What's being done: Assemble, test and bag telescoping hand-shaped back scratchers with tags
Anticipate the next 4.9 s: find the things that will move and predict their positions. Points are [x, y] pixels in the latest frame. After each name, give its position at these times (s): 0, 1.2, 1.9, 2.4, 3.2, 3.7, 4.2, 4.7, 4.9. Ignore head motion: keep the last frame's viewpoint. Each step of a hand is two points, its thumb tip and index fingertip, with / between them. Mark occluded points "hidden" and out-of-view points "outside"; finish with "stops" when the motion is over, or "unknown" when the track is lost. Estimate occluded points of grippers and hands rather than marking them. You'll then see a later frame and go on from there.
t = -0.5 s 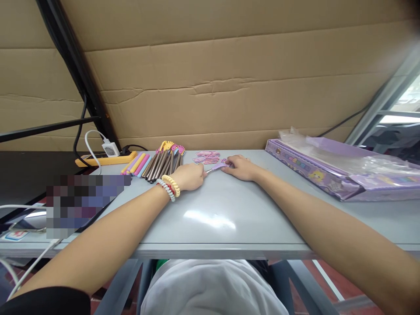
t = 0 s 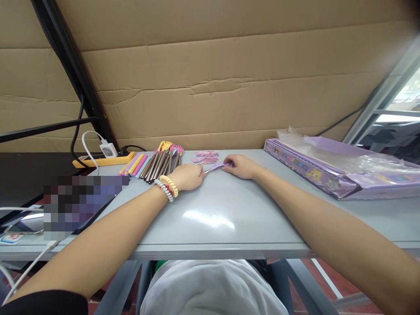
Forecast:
right hand: [222, 168]/[224, 166] [221, 164]/[225, 168] [220, 164]/[221, 155] [220, 161]/[228, 168] [220, 161]/[224, 166] [217, 164]/[219, 159] [214, 169]/[213, 162] [218, 164]/[231, 168] [222, 158]/[234, 165]

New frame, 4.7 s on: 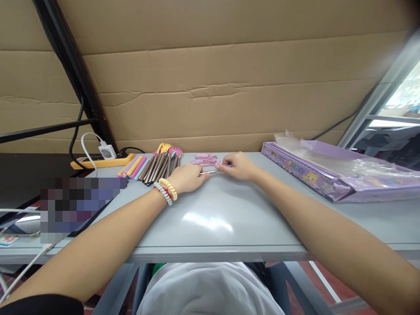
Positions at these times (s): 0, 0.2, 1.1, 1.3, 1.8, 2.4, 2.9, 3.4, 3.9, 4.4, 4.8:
telescoping back scratcher with purple hand-shaped head: [212, 171] [214, 169] [225, 159] [226, 159] [230, 154] [239, 147] [232, 155] [234, 157] [226, 144] [215, 135] [219, 133]
left hand: [210, 174]/[200, 179] [210, 171]/[199, 177] [213, 167]/[204, 175] [215, 171]/[205, 178] [209, 170]/[199, 175] [207, 167]/[199, 171] [199, 171]/[190, 176] [203, 171]/[194, 177] [196, 158]/[186, 165] [176, 146]/[170, 150] [181, 145]/[173, 151]
right hand: [216, 166]/[229, 171] [220, 161]/[232, 168] [217, 152]/[225, 174] [217, 157]/[229, 173] [229, 148]/[241, 158] [255, 137]/[266, 145] [232, 151]/[240, 162] [221, 155]/[228, 170] [258, 120]/[252, 139] [258, 118]/[254, 138] [263, 111]/[260, 132]

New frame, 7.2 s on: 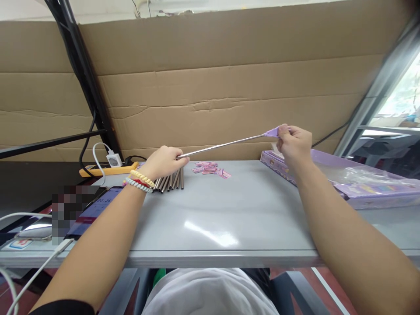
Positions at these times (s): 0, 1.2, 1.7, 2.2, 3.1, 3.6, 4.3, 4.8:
telescoping back scratcher with purple hand-shaped head: [229, 144] [241, 139] [235, 139] [222, 137] [214, 146] [209, 161] [205, 162] [207, 159]
left hand: [187, 158]/[176, 167] [156, 154]/[146, 159] [142, 144]/[135, 149] [127, 140]/[123, 141] [155, 152]/[148, 154] [190, 164]/[182, 167] [191, 164]/[187, 168] [188, 162]/[181, 165]

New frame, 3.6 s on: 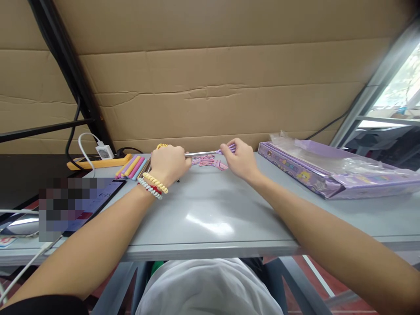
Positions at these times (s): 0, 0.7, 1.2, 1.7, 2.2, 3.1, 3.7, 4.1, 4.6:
telescoping back scratcher with purple hand-shaped head: [206, 152] [201, 154] [204, 150] [207, 134] [215, 133] [221, 135] [221, 139] [227, 141] [214, 142]
left hand: [186, 156]/[178, 159] [187, 155]/[183, 159] [184, 154]/[177, 157] [143, 140]/[141, 142] [116, 136]/[115, 141] [133, 141]/[127, 143] [137, 149]/[134, 149] [145, 151]/[140, 152] [154, 150]/[149, 151]
right hand: [224, 144]/[228, 151] [209, 160]/[216, 161] [223, 145]/[231, 158] [274, 124]/[271, 132] [317, 121]/[311, 128] [306, 124]/[310, 128] [306, 126]/[310, 129] [311, 130]/[320, 131] [275, 135]/[283, 133]

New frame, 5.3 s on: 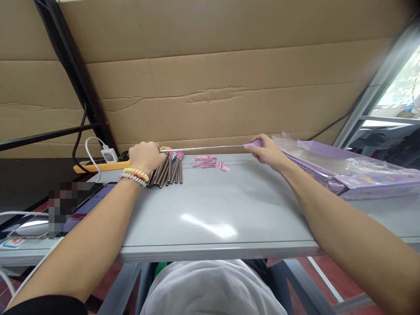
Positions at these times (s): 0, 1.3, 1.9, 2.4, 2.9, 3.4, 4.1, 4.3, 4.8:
telescoping back scratcher with purple hand-shaped head: [207, 148] [205, 154] [206, 152] [206, 164] [208, 162] [214, 149] [228, 130] [227, 130] [217, 133]
left hand: [162, 152]/[157, 153] [175, 158]/[171, 159] [174, 159]/[170, 159] [195, 167]/[189, 169] [197, 168]/[192, 170] [194, 157]/[187, 161] [123, 133]/[120, 137] [127, 135]/[123, 139] [127, 138]/[124, 140]
right hand: [244, 148]/[252, 143] [230, 163]/[233, 152] [233, 159]/[236, 147] [219, 175]/[217, 161] [215, 166]/[219, 156] [235, 135]/[236, 137] [342, 116]/[341, 115] [337, 117]/[337, 116] [314, 124]/[315, 124]

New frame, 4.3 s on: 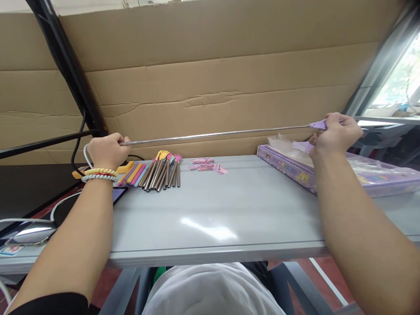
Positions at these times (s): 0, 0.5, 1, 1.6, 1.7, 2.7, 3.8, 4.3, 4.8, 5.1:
telescoping back scratcher with purple hand-shaped head: [223, 133] [213, 136] [223, 139] [207, 156] [208, 160] [213, 166] [212, 178] [215, 180] stops
left hand: [125, 139]/[121, 143] [125, 143]/[122, 144] [132, 149]/[127, 148] [190, 163]/[183, 167] [193, 165]/[186, 169] [202, 170]/[194, 172] [142, 159]/[130, 161] [139, 160]/[128, 163] [141, 161]/[129, 167] [142, 166]/[128, 170]
right hand: [330, 118]/[329, 117] [308, 125]/[309, 125] [341, 124]/[318, 123] [222, 149]/[221, 146] [220, 151]/[220, 148] [221, 164]/[222, 168] [214, 180]/[215, 184] [220, 181]/[215, 184] [213, 184]/[211, 188] [213, 185]/[211, 189]

